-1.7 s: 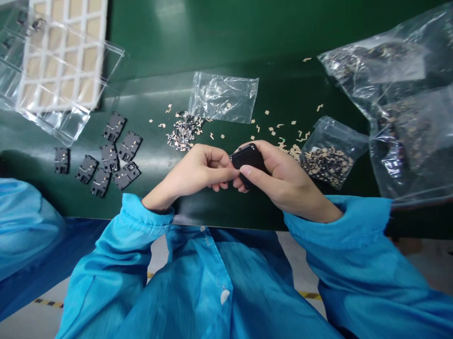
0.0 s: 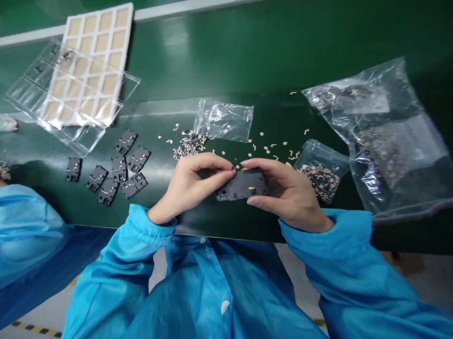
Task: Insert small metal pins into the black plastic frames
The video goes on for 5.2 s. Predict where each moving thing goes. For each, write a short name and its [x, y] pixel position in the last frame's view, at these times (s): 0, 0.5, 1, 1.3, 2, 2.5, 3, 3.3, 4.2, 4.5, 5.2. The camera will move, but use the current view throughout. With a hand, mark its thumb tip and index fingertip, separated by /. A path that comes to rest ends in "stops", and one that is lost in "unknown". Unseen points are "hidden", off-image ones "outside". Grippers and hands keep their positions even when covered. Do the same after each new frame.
black plastic frame: [241, 186] [252, 193] [255, 188] [254, 187] [254, 187] [255, 187] [252, 185] [258, 180] [257, 189] [260, 188] [262, 189]
left hand: [238, 172]/[233, 175] [235, 196]/[250, 196] [235, 208]/[246, 199] [239, 208]/[246, 197] [240, 208]/[246, 199] [236, 207]/[246, 200] [240, 205]/[245, 197] [240, 200]/[248, 190] [262, 219]/[251, 178] [258, 213]/[252, 187] [246, 206]/[246, 197]
right hand: [241, 199]/[236, 169] [258, 204]/[248, 171] [259, 202]/[246, 166] [257, 203]/[244, 169] [254, 205]/[246, 169] [254, 205]/[248, 168] [252, 201]/[245, 168] [255, 198]/[253, 161] [264, 203]/[264, 168] [262, 205]/[268, 166] [253, 207]/[264, 168]

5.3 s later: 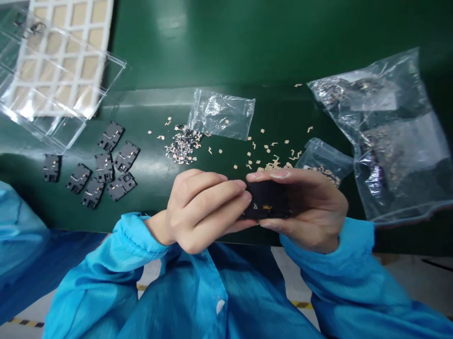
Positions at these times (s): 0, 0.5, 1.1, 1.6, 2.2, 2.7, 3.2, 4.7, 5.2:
black plastic frame: [263, 200] [261, 201] [263, 200] [259, 203] [252, 189] [89, 188] [21, 195] [66, 134] [66, 134]
left hand: [246, 215]/[242, 201] [241, 216]/[239, 213] [242, 216]/[243, 214] [258, 229]/[247, 196] [248, 209]/[249, 187] [95, 190]/[75, 177] [26, 192]/[20, 188] [224, 206]/[210, 211] [222, 200]/[210, 202]
right hand: [254, 222]/[272, 177] [256, 223]/[266, 177] [256, 222]/[270, 178] [260, 224]/[271, 183] [251, 202]/[257, 171] [226, 198]/[216, 181] [233, 195]/[221, 189] unknown

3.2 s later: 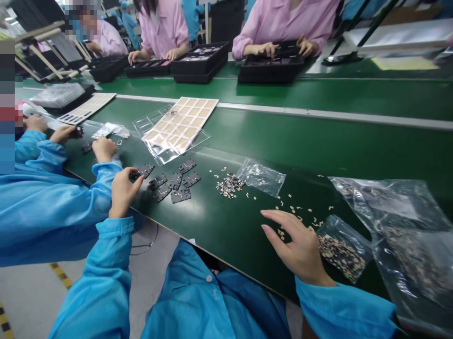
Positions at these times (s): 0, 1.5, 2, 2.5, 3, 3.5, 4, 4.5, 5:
black plastic frame: [134, 176] [168, 155] stops
black plastic frame: hidden hidden hidden hidden [257, 210] [249, 230] [257, 229] [263, 225] [281, 219]
left hand: [142, 176]/[138, 172] [255, 235]/[240, 237] [252, 235]/[240, 234] [274, 244]/[273, 216] [256, 216]/[255, 219] [239, 193]/[235, 194] [239, 192]/[232, 189] [248, 184]/[243, 186] [241, 176]/[239, 179]

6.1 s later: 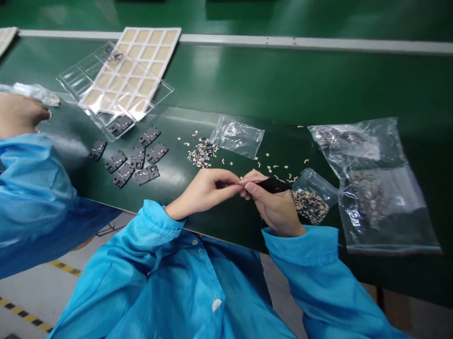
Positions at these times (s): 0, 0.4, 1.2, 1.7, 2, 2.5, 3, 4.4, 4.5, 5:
black plastic frame: [273, 186] [268, 198] [253, 202] [258, 198] [255, 202] [336, 202] [278, 198] [287, 195] [287, 196] [274, 203]
small metal pin: [241, 183] [236, 191] [233, 193] [241, 189] [243, 184] hidden hidden [257, 190] [258, 187] [258, 183]
left hand: [244, 187]/[245, 194] [232, 192]/[231, 198] [229, 193]/[228, 198] [239, 189]/[231, 189] [240, 188]/[240, 185] [262, 180]/[255, 182] [258, 186]/[259, 188] [253, 193]/[257, 195] [254, 190]/[257, 193] [254, 187]/[259, 189]
right hand: [242, 183]/[239, 187] [250, 187]/[246, 183] [239, 194]/[235, 191] [243, 190]/[238, 192] [245, 188]/[241, 192] [295, 182]/[292, 185] [265, 188]/[261, 190] [262, 187]/[261, 191] [262, 186]/[261, 190] [261, 187]/[255, 186]

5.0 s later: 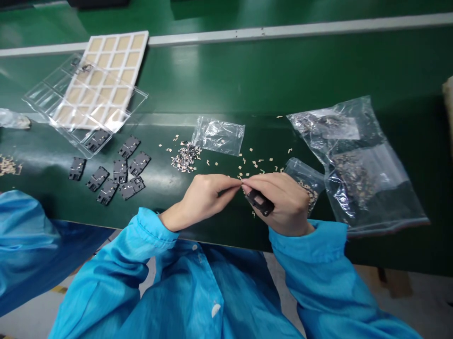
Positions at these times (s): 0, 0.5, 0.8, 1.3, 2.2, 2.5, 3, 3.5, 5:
black plastic frame: [260, 202] [262, 199] [263, 199] [287, 182] [254, 172] [259, 172] [256, 174] [254, 177] [248, 173]
small metal pin: [241, 183] [240, 182] [242, 185] [234, 171] [238, 178] [237, 178] [240, 183] [239, 183] [241, 180]
left hand: [238, 187]/[244, 187] [237, 186]/[243, 187] [238, 188]/[245, 188] [230, 174]/[233, 174] [237, 183]/[237, 184] [236, 182]/[237, 185] [240, 185]/[238, 189] [238, 184]/[235, 189] [245, 180]/[235, 189]
right hand: [245, 186]/[239, 186] [244, 185]/[238, 186] [243, 185]/[239, 189] [270, 175]/[263, 175] [250, 170]/[241, 168] [259, 162]/[241, 171] [248, 169]/[252, 166] [253, 171]/[260, 168] [248, 177]/[247, 160]

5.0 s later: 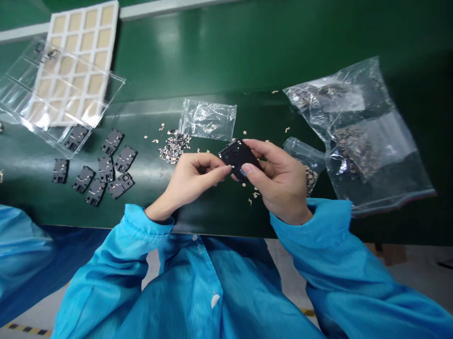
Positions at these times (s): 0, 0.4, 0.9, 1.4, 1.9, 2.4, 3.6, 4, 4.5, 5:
black plastic frame: [239, 159] [238, 161] [238, 167] [239, 170] [239, 171] [242, 174] [241, 167] [234, 171] [233, 172] [243, 181]
left hand: [236, 167]/[226, 178] [235, 169]/[224, 180] [244, 175]/[226, 184] [244, 179]/[228, 186] [245, 178]/[226, 186] [249, 183]/[228, 189] [230, 172]/[230, 170] [237, 170]/[228, 167] [227, 165]/[228, 164] [227, 191]/[235, 188]
right hand: [239, 164]/[237, 145] [236, 167]/[238, 148] [227, 172]/[227, 173] [225, 176]/[229, 175] [230, 175]/[228, 178] [227, 176]/[232, 181] [259, 163]/[234, 163] [235, 171]/[229, 160] [231, 187]/[229, 158] [246, 200]/[229, 170]

